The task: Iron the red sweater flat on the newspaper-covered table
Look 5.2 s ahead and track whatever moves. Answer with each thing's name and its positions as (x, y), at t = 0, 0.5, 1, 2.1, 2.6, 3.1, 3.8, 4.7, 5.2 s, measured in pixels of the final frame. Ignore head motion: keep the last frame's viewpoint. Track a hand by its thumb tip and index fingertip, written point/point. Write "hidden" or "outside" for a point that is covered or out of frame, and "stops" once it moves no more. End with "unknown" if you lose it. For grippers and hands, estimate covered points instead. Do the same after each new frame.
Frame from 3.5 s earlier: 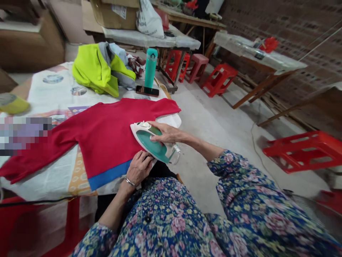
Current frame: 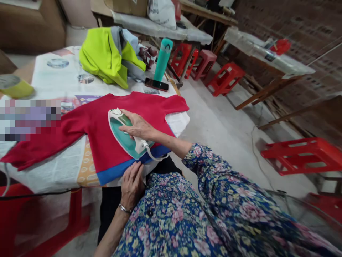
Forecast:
teal and white iron: (128, 134) (156, 146) (164, 139) (135, 147) (117, 163) (124, 162) (102, 154) (115, 110) (138, 103)
left hand: (138, 174)/(144, 163) (133, 158)/(134, 152) (135, 150)/(130, 141) (144, 137)/(135, 140) (119, 156)/(111, 160) (125, 160)/(119, 175) (106, 148)/(99, 157) (118, 103)/(115, 104) (140, 100)/(137, 100)
right hand: (115, 127)/(113, 111) (152, 143)/(144, 123) (162, 136)/(157, 118) (136, 139)/(134, 138) (139, 143)/(133, 141) (133, 133)/(128, 121) (130, 130)/(129, 118) (137, 124)/(135, 115) (140, 124)/(138, 117)

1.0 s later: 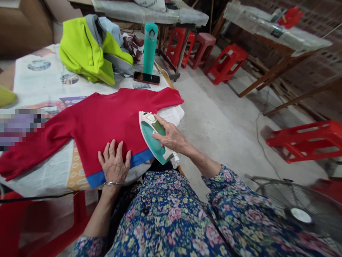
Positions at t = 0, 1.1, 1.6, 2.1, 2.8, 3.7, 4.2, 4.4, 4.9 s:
teal and white iron: (156, 138) (123, 149) (102, 169) (110, 167) (84, 161) (99, 111) (124, 102) (109, 105) (102, 128)
left hand: (128, 151)/(123, 142) (131, 139)/(123, 142) (103, 162)/(97, 165) (109, 165)/(106, 180) (88, 155)/(83, 163) (101, 104)/(98, 105) (126, 98)/(122, 99) (109, 99)/(106, 99) (96, 113)/(89, 117)
right hand: (152, 135)/(147, 116) (128, 139)/(126, 138) (132, 143)/(127, 141) (125, 133)/(120, 122) (123, 130)/(121, 118) (129, 124)/(126, 114) (132, 123)/(130, 116) (131, 123)/(128, 115) (131, 123)/(127, 114)

